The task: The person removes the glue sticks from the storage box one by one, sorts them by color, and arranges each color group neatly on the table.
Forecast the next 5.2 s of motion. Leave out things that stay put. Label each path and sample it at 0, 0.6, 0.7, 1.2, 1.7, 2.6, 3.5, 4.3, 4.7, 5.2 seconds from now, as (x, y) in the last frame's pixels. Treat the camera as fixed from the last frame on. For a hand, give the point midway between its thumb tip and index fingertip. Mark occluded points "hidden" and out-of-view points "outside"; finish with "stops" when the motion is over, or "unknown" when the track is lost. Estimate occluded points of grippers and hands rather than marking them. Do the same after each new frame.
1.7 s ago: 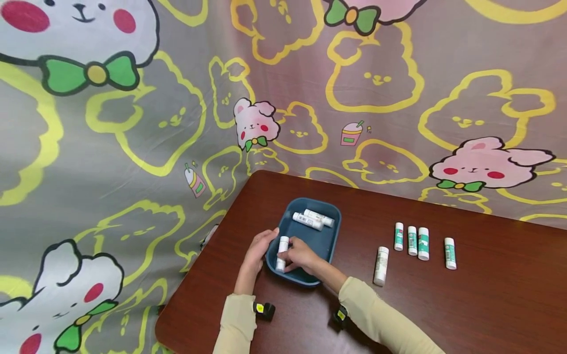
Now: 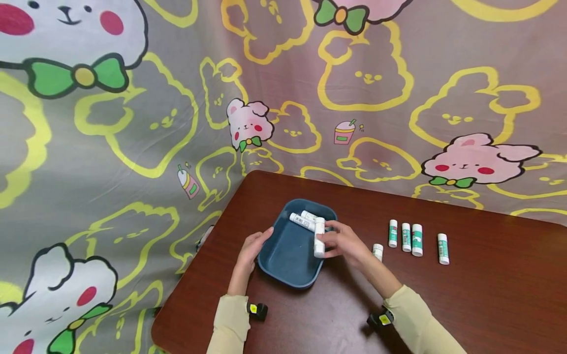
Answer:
white glue stick: (320, 237) (331, 236) (334, 235) (345, 234) (355, 237) (380, 247) (394, 260) (400, 266) stops
right hand: (319, 230) (331, 229) (334, 228) (347, 226) (358, 228) (385, 240) (398, 255) (405, 260) stops

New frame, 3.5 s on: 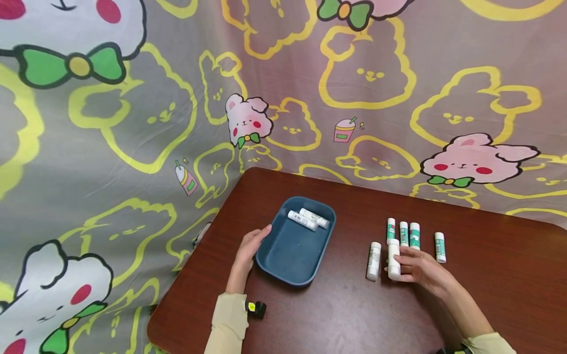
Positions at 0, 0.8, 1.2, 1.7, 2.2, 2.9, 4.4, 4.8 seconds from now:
right hand: (396, 253) (402, 259) (404, 259) (403, 260) (403, 261) (401, 262) (362, 225) (340, 220)

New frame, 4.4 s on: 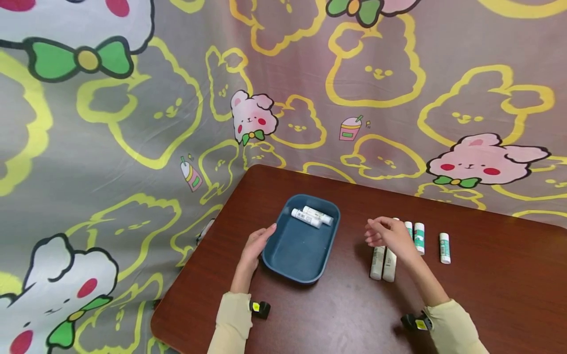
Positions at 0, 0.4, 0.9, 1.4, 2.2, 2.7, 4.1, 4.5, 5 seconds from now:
white glue stick: (306, 217) (306, 217) (306, 217) (306, 217) (304, 221) (302, 224) (284, 232) (289, 229) (301, 227)
right hand: (366, 224) (344, 219) (329, 216) (315, 215) (309, 212) (305, 216) (282, 232) (286, 229) (299, 225)

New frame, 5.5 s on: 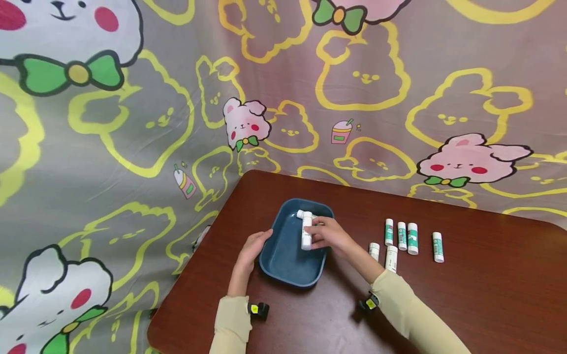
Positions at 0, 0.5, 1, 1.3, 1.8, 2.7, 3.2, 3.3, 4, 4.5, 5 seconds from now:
white glue stick: (307, 230) (324, 230) (340, 232) (353, 235) (373, 236) (399, 252) (411, 267) (413, 269) (416, 274) (412, 275) (395, 270)
right hand: (306, 227) (320, 226) (336, 227) (347, 228) (367, 229) (398, 247) (411, 259) (413, 261) (417, 267) (415, 269) (422, 257)

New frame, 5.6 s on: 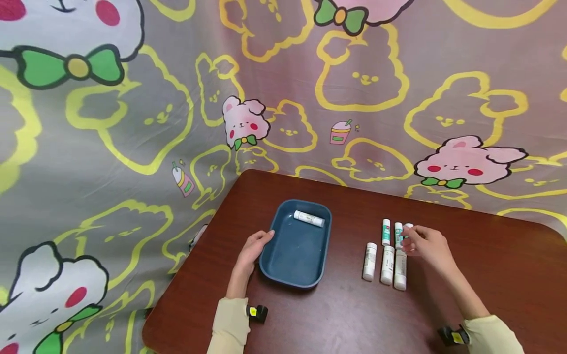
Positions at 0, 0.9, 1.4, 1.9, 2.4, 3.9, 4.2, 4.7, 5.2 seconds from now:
white glue stick: (308, 218) (308, 218) (308, 218) (308, 218) (308, 218) (301, 225) (290, 236) (279, 238) (276, 241)
right hand: (404, 232) (367, 208) (355, 205) (340, 205) (327, 206) (300, 214) (290, 225) (281, 234) (276, 240)

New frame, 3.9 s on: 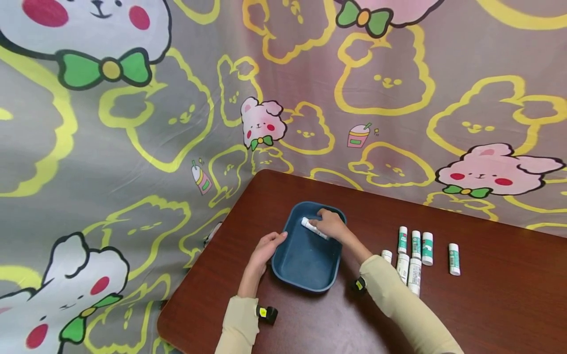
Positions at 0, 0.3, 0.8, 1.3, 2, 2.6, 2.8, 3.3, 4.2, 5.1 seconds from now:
white glue stick: (315, 228) (303, 238) (292, 240) (289, 242) (300, 236) (305, 236) (305, 237) (311, 237) (333, 233) (358, 230)
right hand: (314, 217) (304, 228) (295, 235) (289, 241) (299, 235) (304, 233) (304, 234) (311, 233) (333, 228) (360, 223)

